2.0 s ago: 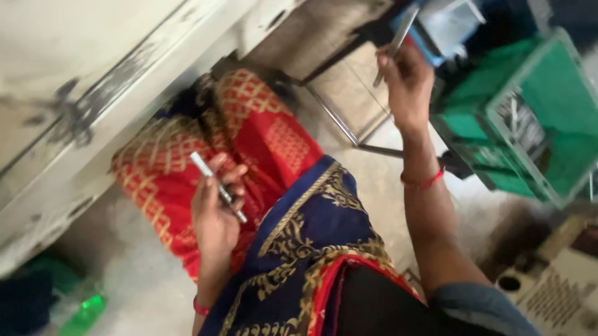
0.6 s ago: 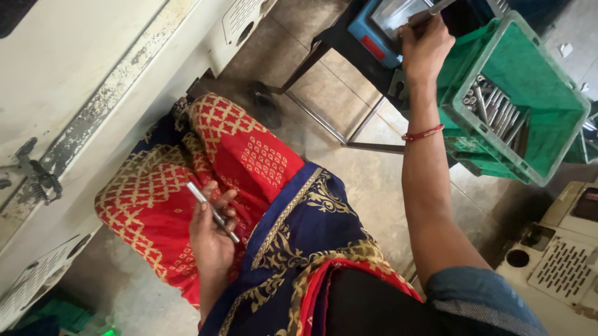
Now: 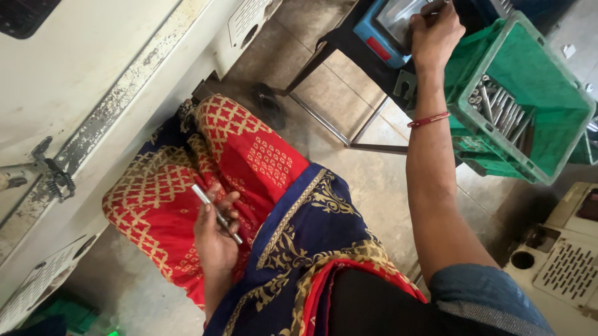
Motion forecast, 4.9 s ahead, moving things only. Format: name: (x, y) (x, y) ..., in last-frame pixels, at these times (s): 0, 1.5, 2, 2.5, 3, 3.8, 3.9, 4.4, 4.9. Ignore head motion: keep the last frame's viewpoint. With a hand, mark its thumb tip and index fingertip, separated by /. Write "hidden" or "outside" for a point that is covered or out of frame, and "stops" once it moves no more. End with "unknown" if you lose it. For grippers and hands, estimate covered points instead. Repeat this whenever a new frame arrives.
machined steel rod: (434, 7) (232, 183) (233, 201) (234, 199) (232, 199) (234, 202) (234, 202) (232, 203) (241, 194)
machined steel rod: (217, 214) (229, 174) (356, 70) (433, 20) (431, 16) (431, 13) (432, 13) (456, 25) (327, 130)
left hand: (206, 205)/(215, 187) (224, 183)/(234, 163) (215, 188)/(230, 175) (214, 186)/(229, 175) (212, 186)/(227, 174) (213, 188)/(228, 178) (214, 188)/(229, 178) (212, 190)/(227, 179) (226, 180)/(240, 166)
right hand: (416, 16)/(428, 12) (255, 205)/(256, 189) (341, 94)/(334, 85) (411, 31)/(423, 24) (406, 29)/(421, 23) (414, 21)/(428, 14) (413, 22)/(429, 14) (439, 21)/(437, 19) (338, 108)/(332, 104)

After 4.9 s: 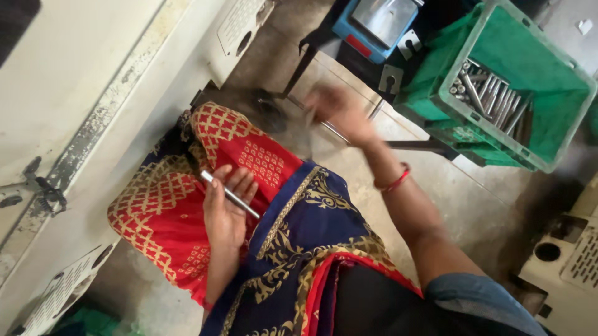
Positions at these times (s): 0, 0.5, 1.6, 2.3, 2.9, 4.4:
machined steel rod: (230, 194) (262, 162) (379, 95) (213, 195) (194, 225) (193, 231)
machined steel rod: (311, 126) (271, 160) (384, 91) (224, 185) (208, 194) (198, 220)
slotted metal snap gauge: (391, 79) (391, 79) (368, 84) (189, 208) (184, 229) (200, 234)
left hand: (214, 181)/(228, 167) (256, 168)/(260, 150) (250, 175)/(264, 166) (181, 201)/(187, 189) (174, 206)/(195, 207) (185, 209)/(198, 203)
right hand: (320, 103)/(314, 100) (276, 179)/(271, 167) (364, 95)/(376, 87) (226, 204)/(215, 190) (206, 222)/(206, 214) (209, 235)/(195, 220)

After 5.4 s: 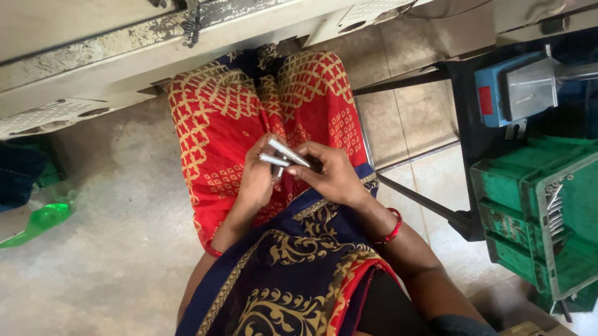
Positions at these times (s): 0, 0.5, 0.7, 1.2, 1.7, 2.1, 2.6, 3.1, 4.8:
machined steel rod: (280, 162) (285, 161) (286, 164) (292, 158) (280, 165) (280, 167) (440, 150) (494, 188) hidden
machined steel rod: (292, 155) (296, 156) (292, 159) (296, 153) (295, 158) (299, 155) (437, 142) (496, 180) hidden
slotted metal snap gauge: (278, 169) (278, 167) (282, 164) (271, 161) (276, 168) (286, 162) (280, 151) (295, 153) (305, 144)
left hand: (272, 141)/(284, 144) (269, 134)/(285, 141) (270, 135)/(285, 143) (260, 137)/(273, 142) (269, 136)/(283, 146) (274, 140)/(289, 149) (278, 129)/(286, 136) (297, 129)/(304, 139) (306, 122)/(311, 135)
right hand: (291, 171)/(293, 160) (288, 170)/(293, 159) (294, 170)/(294, 155) (307, 160)/(293, 152) (289, 172)/(291, 163) (285, 179)/(286, 164) (437, 143)/(430, 141) (500, 182)/(499, 175) (593, 174)/outside

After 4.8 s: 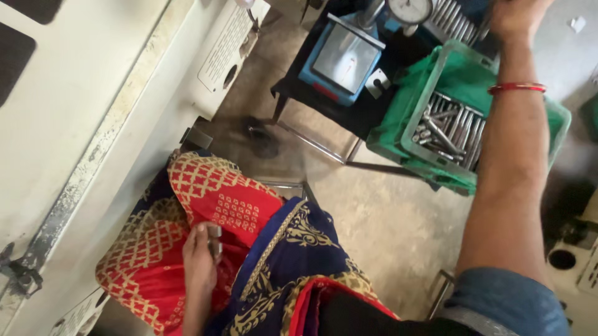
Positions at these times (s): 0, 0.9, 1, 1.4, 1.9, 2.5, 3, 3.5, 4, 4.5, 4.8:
slotted metal snap gauge: (215, 240) (224, 222) (227, 223) (271, 244) (363, 128) (340, 122) stops
dark steel rod with stepped tip: hidden hidden hidden hidden hidden hidden hidden hidden (450, 108) (472, 99) (443, 106)
dark steel rod with stepped tip: hidden hidden hidden hidden hidden hidden hidden hidden (456, 104) (470, 90) (439, 98)
left hand: (199, 226)/(214, 228) (209, 219)/(217, 213) (212, 217)/(220, 210) (266, 236)/(264, 218) outside (271, 282)/(279, 269) (169, 235)/(172, 227) (178, 227)/(184, 220) (180, 229)/(186, 221) (181, 230)/(188, 221) (185, 228)/(190, 220)
right hand: (492, 1)/(509, 5) outside (491, 12)/(490, 8) (274, 227)/(271, 225) (362, 132)/(359, 127) (363, 132)/(357, 135) (432, 143)/(435, 115) (432, 133)/(433, 118) (448, 118)/(444, 109) (492, 93)/(495, 78) (448, 105)/(447, 91)

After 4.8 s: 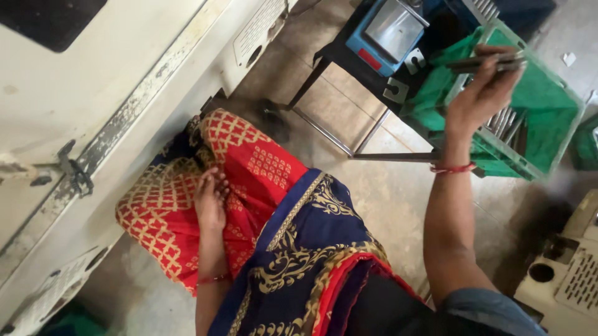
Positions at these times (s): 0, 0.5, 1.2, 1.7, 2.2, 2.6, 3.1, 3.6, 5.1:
dark steel rod with stepped tip: (486, 67) (232, 171) (206, 218) (194, 215) (174, 220) (176, 234) (146, 251) (153, 227) outside
dark steel rod with stepped tip: (484, 60) (244, 171) (214, 216) (199, 208) (146, 198) outside outside outside outside
left hand: (210, 179)/(214, 173) (198, 186)/(203, 178) (194, 193)/(208, 183) (178, 206)/(187, 190) (157, 213)/(159, 200) (158, 224)/(166, 209) (114, 266)/(121, 236) (122, 242)/(134, 212) outside
right hand: (492, 64)/(491, 55) (229, 167)/(212, 163) (206, 217)/(179, 229) (204, 205)/(193, 199) (146, 206)/(144, 205) outside outside outside outside

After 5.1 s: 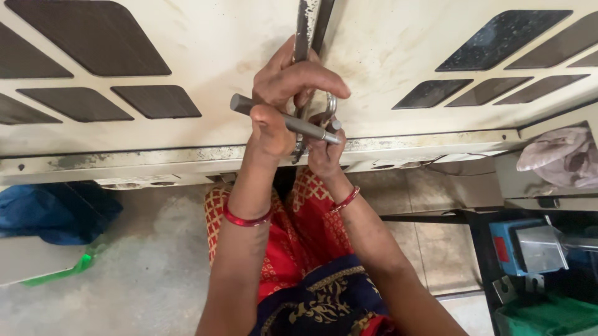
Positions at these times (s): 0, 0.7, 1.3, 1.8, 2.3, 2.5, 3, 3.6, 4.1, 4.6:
dark steel rod with stepped tip: (285, 120) (291, 119) (294, 121) (293, 123) (292, 123) (295, 122) (296, 121) (294, 121) (294, 122) (295, 127)
left hand: (248, 120)/(342, 88) (267, 121)/(342, 93) (275, 123)/(342, 94) (270, 126)/(343, 97) (269, 124)/(342, 96) (274, 122)/(345, 97) (278, 122)/(344, 97) (276, 122)/(343, 97) (272, 124)/(342, 97) (271, 133)/(341, 99)

